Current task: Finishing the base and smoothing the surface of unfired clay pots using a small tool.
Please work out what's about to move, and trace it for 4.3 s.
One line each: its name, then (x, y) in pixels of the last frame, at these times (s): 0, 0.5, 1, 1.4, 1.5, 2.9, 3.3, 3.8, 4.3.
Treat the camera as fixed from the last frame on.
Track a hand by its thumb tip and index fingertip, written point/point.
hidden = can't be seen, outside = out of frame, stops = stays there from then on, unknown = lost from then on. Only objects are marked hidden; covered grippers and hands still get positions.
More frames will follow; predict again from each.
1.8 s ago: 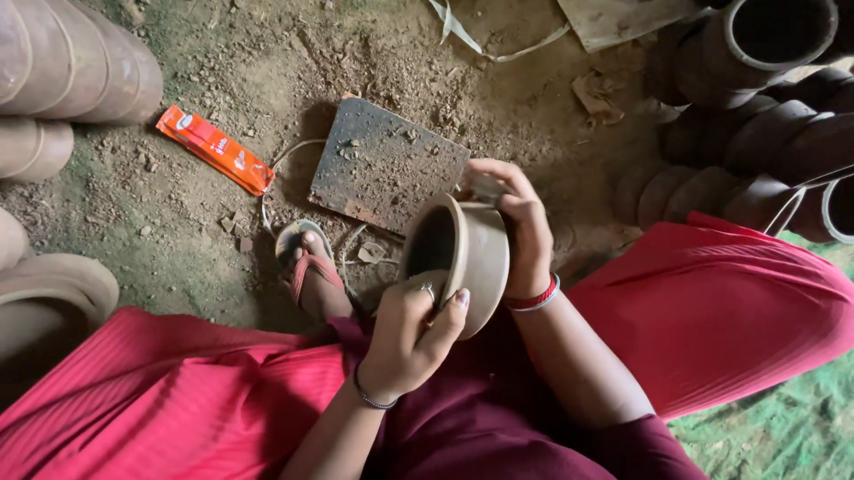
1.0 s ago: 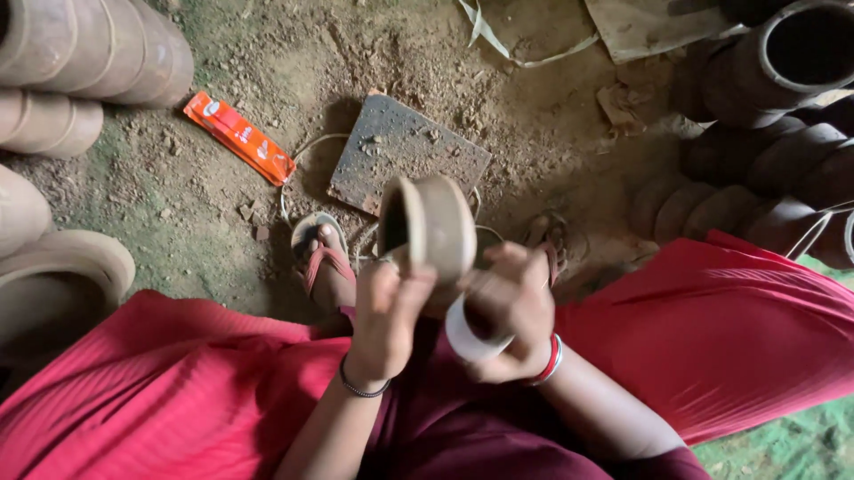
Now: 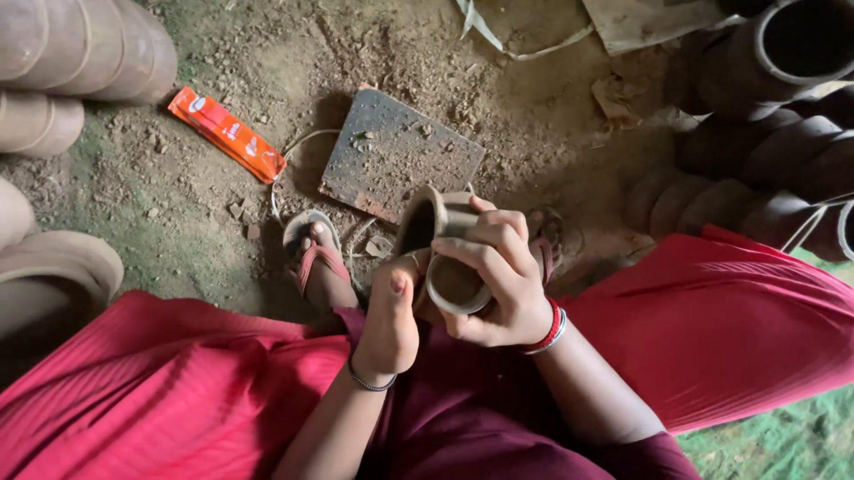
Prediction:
small unfired clay pot: (438, 243) (431, 246) (431, 248) (429, 259) (455, 258) (430, 226) (481, 229) (423, 212) (161, 201)
metal ring scraping tool: (459, 280) (491, 320) (446, 303) (516, 258) (500, 175) (504, 242) (491, 226) (480, 210) (471, 198)
left hand: (397, 273)/(459, 262) (381, 268)/(458, 259) (384, 249)/(450, 251) (437, 244)/(432, 292) (477, 275)/(464, 309) (444, 260)/(439, 257) (522, 301)/(491, 268) (393, 226)/(376, 190) (205, 206)/(190, 232)
right hand: (447, 308)/(443, 242) (489, 349)/(461, 290) (438, 335)/(425, 271) (485, 265)/(468, 240) (498, 207)/(475, 201) (470, 294)/(481, 226) (511, 214)/(495, 181) (494, 183)/(465, 168) (488, 195)/(472, 166)

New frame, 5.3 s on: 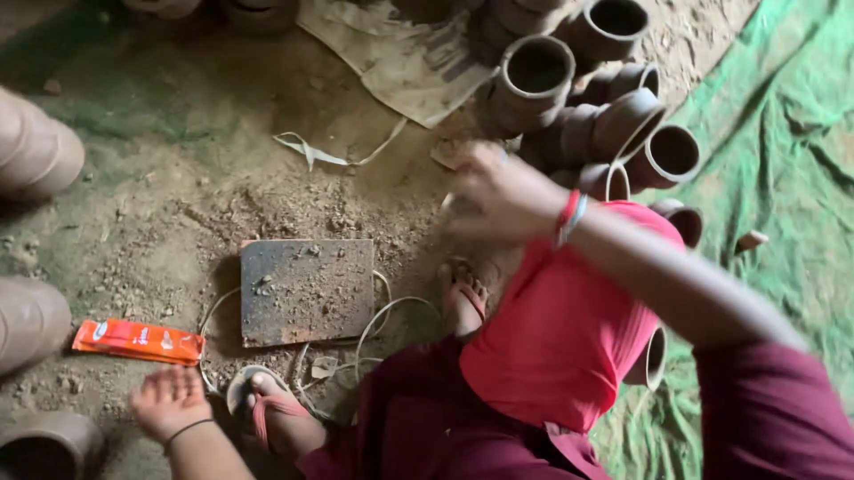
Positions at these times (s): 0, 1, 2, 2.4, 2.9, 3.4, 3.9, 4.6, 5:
small unfired clay pot: (532, 80) (512, 94) (316, 311) (330, 314) (320, 312) (341, 339) (343, 374) (339, 348) (344, 367)
metal ring scraping tool: (460, 207) (501, 73) (380, 261) (380, 258) (387, 257) (384, 297) (367, 328) (400, 301) (361, 334)
left hand: (129, 394)/(148, 378) (351, 321)/(359, 309) (309, 354)/(234, 315) (324, 353)/(254, 311) (321, 351)/(244, 314) (308, 363)/(300, 298) (330, 354)/(216, 290) (301, 381)/(293, 308) (317, 366)/(296, 299)
right hand: (456, 223)/(454, 183) (496, 122)/(507, 102) (389, 285)/(372, 229) (389, 275)/(359, 236) (403, 273)/(370, 242) (375, 313)/(351, 271) (366, 357)/(330, 326) (385, 309)/(372, 277) (353, 341)/(328, 308)

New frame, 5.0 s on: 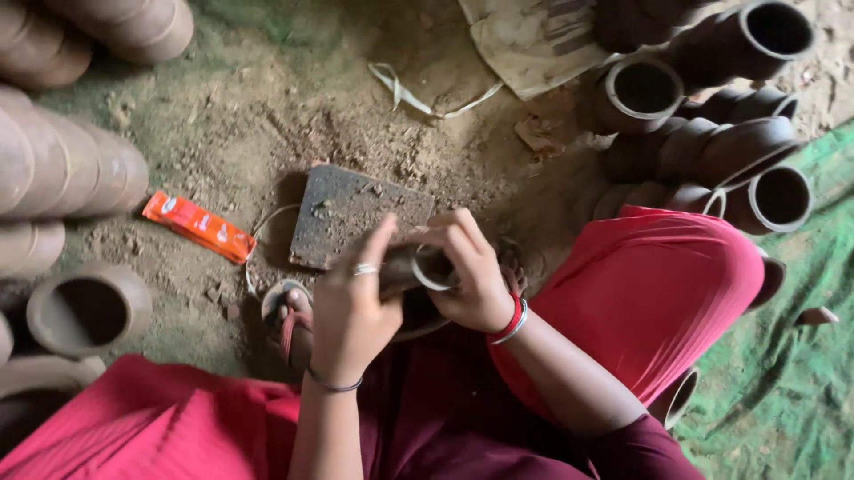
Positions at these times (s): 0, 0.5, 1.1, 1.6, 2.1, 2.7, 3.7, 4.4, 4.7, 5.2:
small unfired clay pot: (411, 291) (411, 226) (432, 269) (439, 295) (439, 230) (440, 245) (399, 233) (350, 248) (318, 242) (375, 258)
metal ring scraping tool: (435, 267) (498, 225) (495, 246) (480, 238) (517, 201) (523, 179) hidden (419, 227) (431, 222) (451, 213)
left hand: (383, 284)/(386, 216) (401, 279)/(384, 249) (401, 294)/(375, 243) (404, 288)/(402, 249) (396, 263)/(366, 189) (383, 235)/(389, 193) (329, 251)/(386, 222) (270, 277)/(317, 219) (245, 287)/(282, 221) (302, 280)/(353, 232)
right hand: (423, 272)/(416, 231) (485, 247)/(506, 193) (480, 269)/(474, 212) (490, 251)/(465, 218) (534, 217)/(508, 168) (563, 181)/(518, 148) (420, 317)/(395, 304) (424, 256)/(420, 194) (388, 329)/(374, 278) (434, 248)/(446, 180)

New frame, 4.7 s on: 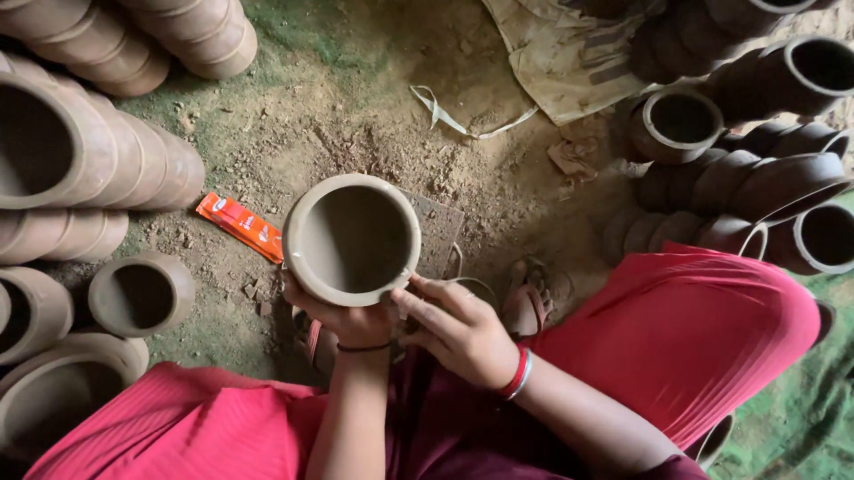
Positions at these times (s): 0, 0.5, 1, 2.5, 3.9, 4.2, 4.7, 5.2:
small unfired clay pot: (352, 240) (404, 260) (427, 251) (401, 247) (448, 252) (469, 264) (430, 272) (422, 268)
metal ring scraping tool: (463, 229) (484, 222) (434, 281) (479, 276) (511, 248) (531, 189) (482, 248) (461, 295)
left hand: (282, 277)/(320, 218) (334, 275)/(385, 233) (373, 262)/(404, 238) (326, 259)/(379, 215) (438, 303)/(394, 239) (485, 325)/(450, 314) (410, 269)/(402, 307) (402, 271)/(400, 312)
right hand: (413, 330)/(404, 279) (464, 255)/(481, 190) (424, 318)/(425, 256) (463, 303)/(453, 257) (517, 251)/(503, 234) (556, 180)/(524, 179) (479, 301)/(476, 259) (431, 306)/(455, 254)

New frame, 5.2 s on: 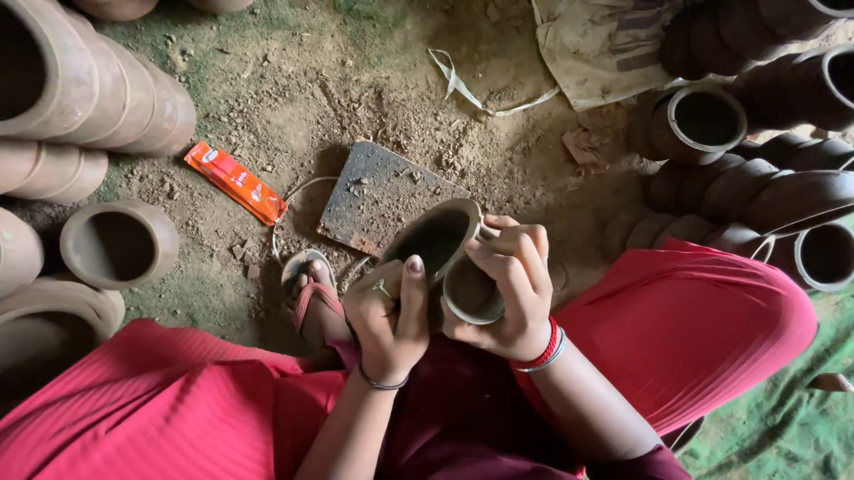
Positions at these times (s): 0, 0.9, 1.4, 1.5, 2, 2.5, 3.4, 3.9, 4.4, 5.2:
small unfired clay pot: (434, 256) (423, 258) (414, 250) (412, 254) (421, 263) (473, 267) (483, 277) (451, 250) (456, 252) (446, 255)
metal ring scraping tool: (474, 289) (463, 309) (455, 301) (461, 304) (488, 334) (507, 299) (536, 258) (553, 233) (488, 289) (476, 313)
left hand: (411, 257)/(404, 301) (345, 245)/(380, 254) (365, 254)/(344, 226) (359, 252)/(350, 226) (377, 281)/(404, 266) (434, 238)/(451, 265) (491, 286)/(468, 283) (435, 243)/(425, 282) (443, 261)/(431, 306) (383, 244)/(388, 295)
right hand: (439, 298)/(472, 245) (435, 307)/(458, 275) (432, 297)/(453, 262) (437, 306)/(458, 264) (465, 356)/(478, 309) (476, 309)/(517, 264) (535, 225)/(515, 217) (527, 257)/(570, 256) (457, 292)/(487, 240) (444, 300)/(472, 267)

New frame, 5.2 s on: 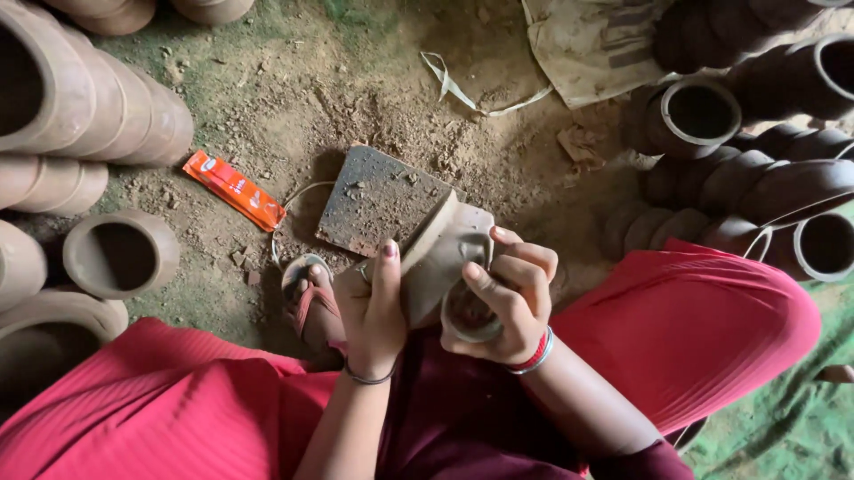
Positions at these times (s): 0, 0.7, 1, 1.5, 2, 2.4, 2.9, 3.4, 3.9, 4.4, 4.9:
small unfired clay pot: (443, 256) (443, 277) (447, 300) (447, 294) (431, 300) (460, 312) (451, 300) (449, 303) (409, 253) (420, 254) (423, 249)
metal ring scraping tool: (472, 312) (562, 224) (520, 253) (520, 257) (505, 267) (568, 271) (536, 276) (511, 271) (543, 219) (464, 275) (485, 295)
left hand: (381, 247)/(389, 296) (374, 301)/(420, 259) (368, 342)/(413, 285) (432, 363)/(424, 287) (501, 330)/(507, 294) (442, 384)/(435, 310) (428, 379)/(468, 314) (495, 330)/(499, 311) (332, 270)/(354, 240) (345, 262)/(374, 251) (432, 287)/(393, 247)
right hand: (442, 300)/(466, 267) (586, 251)/(567, 190) (521, 286)/(499, 232) (521, 288)/(499, 235) (509, 288)/(484, 243) (577, 303)/(541, 259) (530, 313)/(509, 269) (529, 288)/(489, 251) (535, 240)/(542, 196) (445, 302)/(483, 221) (452, 326)/(474, 270)

